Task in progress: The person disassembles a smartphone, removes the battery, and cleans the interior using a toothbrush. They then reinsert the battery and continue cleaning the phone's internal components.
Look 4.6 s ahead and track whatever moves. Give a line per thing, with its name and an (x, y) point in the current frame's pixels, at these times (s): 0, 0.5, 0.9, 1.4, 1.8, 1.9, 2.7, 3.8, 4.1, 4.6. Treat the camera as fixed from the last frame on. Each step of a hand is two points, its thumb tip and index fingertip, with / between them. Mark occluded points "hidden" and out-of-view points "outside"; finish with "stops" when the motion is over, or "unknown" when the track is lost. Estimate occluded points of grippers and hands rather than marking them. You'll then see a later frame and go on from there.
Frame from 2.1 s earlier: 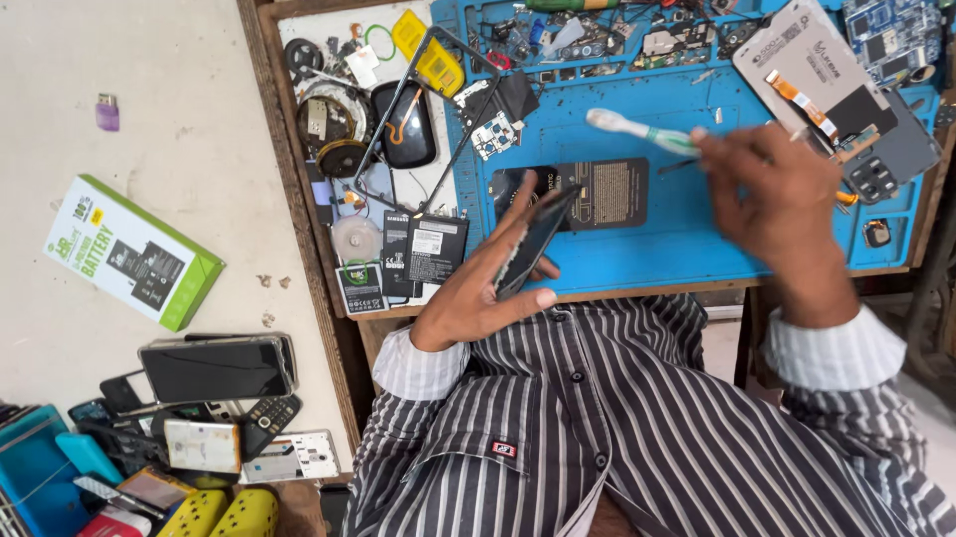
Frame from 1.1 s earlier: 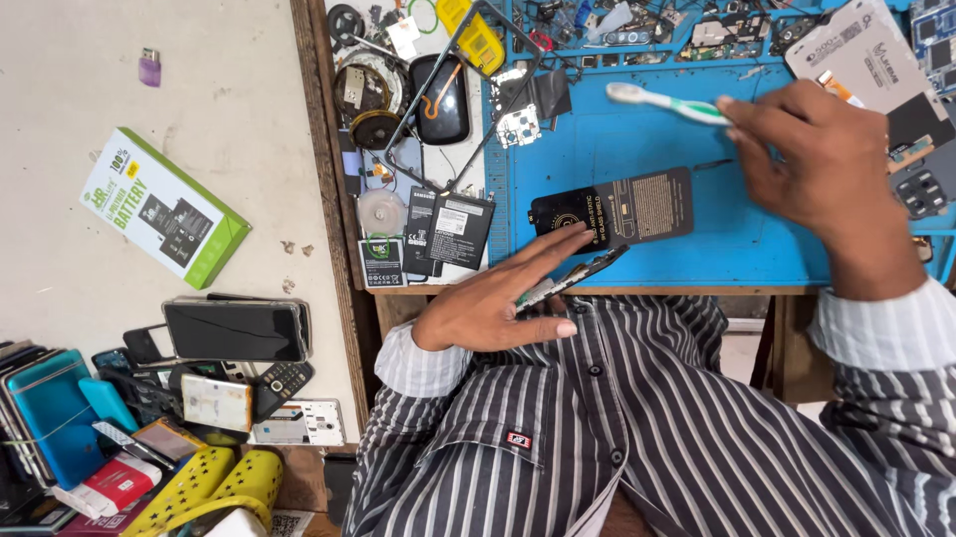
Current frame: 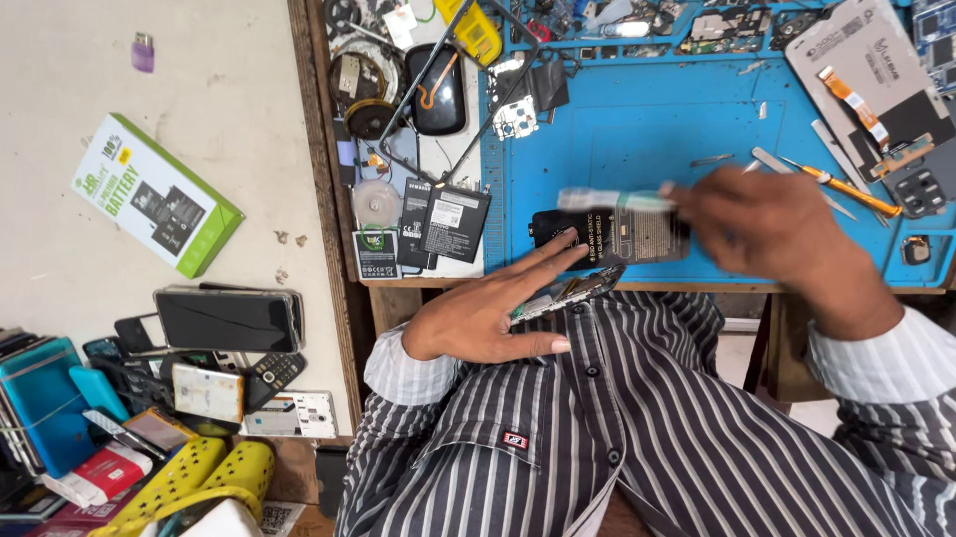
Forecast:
white and green toothbrush: (639, 201) (644, 165) (658, 166) (574, 242) (548, 225) (545, 191) (652, 231) (588, 93) (573, 86) (815, 146)
opened smartphone body with battery: (568, 292) (564, 297) (504, 278) (346, 230) (349, 243) (355, 246) (449, 202) (460, 193) (458, 189) (527, 205)
black screen protector with gold print: (609, 236) (608, 228) (601, 227) (601, 227) (601, 227) (601, 227) (608, 226) (599, 183) (616, 122) (616, 122)
left hand: (563, 350)/(581, 247) (561, 354)/(574, 258) (520, 327)/(538, 239) (359, 278)/(363, 176) (368, 282)/(371, 184) (374, 285)/(381, 186) (468, 250)/(484, 159) (475, 234)/(490, 141) (456, 232)/(486, 136) (540, 256)/(562, 163)
right hand: (685, 205)/(663, 188) (692, 183)/(677, 160) (698, 178)/(693, 163) (596, 240)/(578, 223) (576, 219)/(571, 201) (569, 189)/(566, 174) (656, 265)/(664, 188) (631, 90)/(632, 78) (604, 89)/(599, 78) (788, 159)/(823, 138)

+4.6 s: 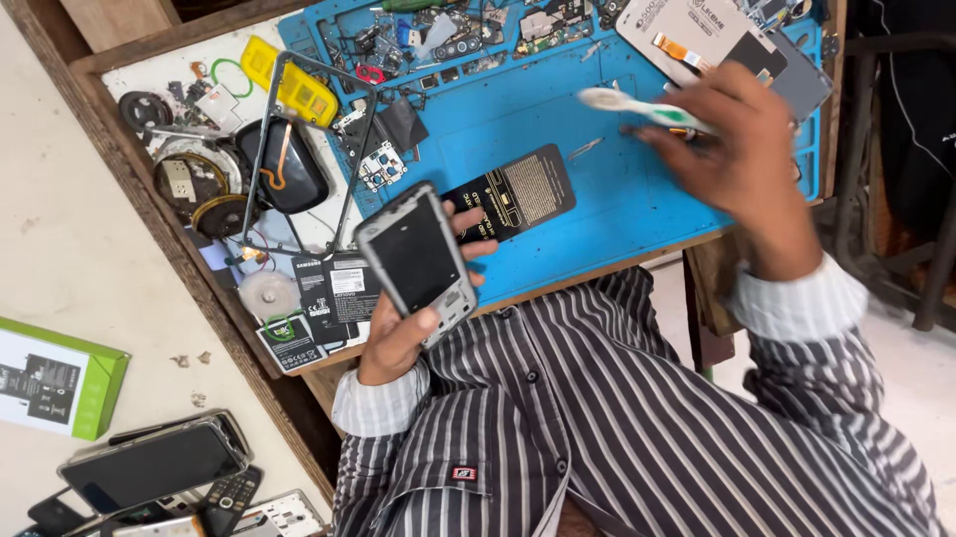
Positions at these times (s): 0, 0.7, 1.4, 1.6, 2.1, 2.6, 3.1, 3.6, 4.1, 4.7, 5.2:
white and green toothbrush: (666, 115) (696, 127) (688, 161) (694, 242) (733, 209) (671, 220) (587, 307) (574, 222) (500, 336) (745, 255) (804, 258)
opened smartphone body with battery: (418, 263) (426, 205) (413, 198) (410, 200) (404, 196) (406, 207) (397, 201) (307, 236) (239, 285) (379, 226) (393, 224)
left hand: (440, 313)/(443, 205) (459, 242)/(437, 144) (450, 227)/(424, 139) (441, 222)/(424, 140) (429, 223)/(421, 140) (427, 223)/(421, 139) (413, 221)/(410, 134) (319, 274)/(318, 173) (241, 320)/(230, 221) (402, 249)/(399, 172) (407, 249)/(412, 166)
right hand: (649, 132)/(669, 106) (709, 134)/(704, 111) (716, 189)/(710, 168) (730, 261)/(716, 236) (741, 244)/(735, 234) (698, 247)/(689, 224) (634, 305)/(611, 292) (621, 239)/(617, 221) (549, 322)/(537, 312) (767, 275)/(775, 274) (811, 282)/(824, 269)

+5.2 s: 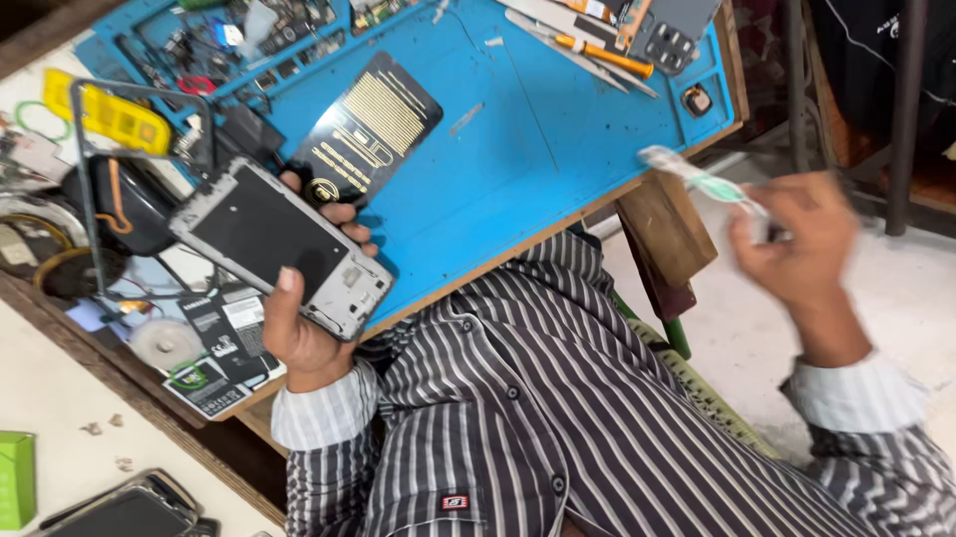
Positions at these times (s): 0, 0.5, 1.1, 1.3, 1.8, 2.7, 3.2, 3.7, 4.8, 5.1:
white and green toothbrush: (717, 188) outside (604, 2) stops
opened smartphone body with battery: (281, 246) (312, 254) (311, 235) (312, 230) (405, 121) (435, 110) (495, 64) (479, 79) (347, 199) (329, 203)
black hollow phone rim frame: (146, 186) (146, 186) (146, 186) (146, 186) (146, 186) (146, 186) (175, 231) (327, 220) (258, 297) (258, 297)
left hand: (294, 270)/(293, 178) (310, 289)/(315, 174) (226, 242)/(312, 159) (226, 248)/(300, 146) (386, 199)/(368, 148) (316, 250)/(161, 231) (245, 245)/(89, 227) (420, 229)/(322, 150) (341, 210)/(337, 104) (217, 242)/(319, 114)
right hand: (737, 209)/(746, 193) (703, 10)/outside (548, 88)/(555, 80) (439, 211)/(423, 172) (442, 178)/(444, 150) (476, 176)/(474, 144) (532, 137)/(526, 112) (515, 146)/(514, 105) (417, 286)/(384, 233) (430, 247)/(410, 222)

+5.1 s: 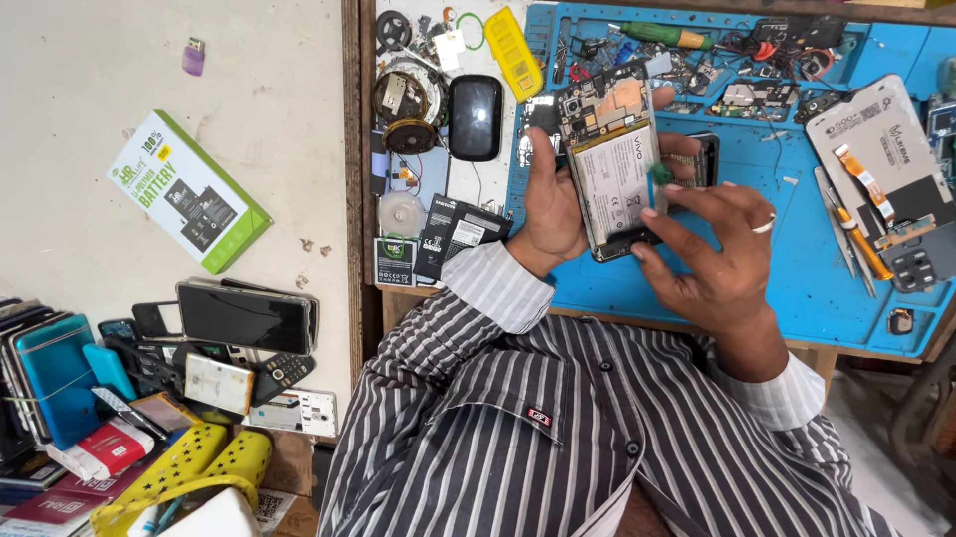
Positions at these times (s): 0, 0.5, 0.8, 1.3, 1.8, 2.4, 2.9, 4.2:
opened smartphone body with battery: (612, 161) (610, 162) (617, 162) (635, 177) (633, 176) (630, 170) (635, 174) (615, 202)
left hand: (525, 133)/(656, 102) (517, 130)/(654, 102) (527, 140)/(659, 108) (554, 171)/(681, 130) (554, 148)/(662, 120) (543, 136)/(657, 120) (548, 141)/(663, 125) (578, 215)/(550, 142)
right hand: (633, 245)/(646, 215) (631, 241)/(638, 240) (639, 217)/(659, 198) (672, 192)/(687, 189) (683, 181)/(693, 185) (632, 236)/(658, 183) (622, 245)/(638, 206) (652, 242)/(668, 224)

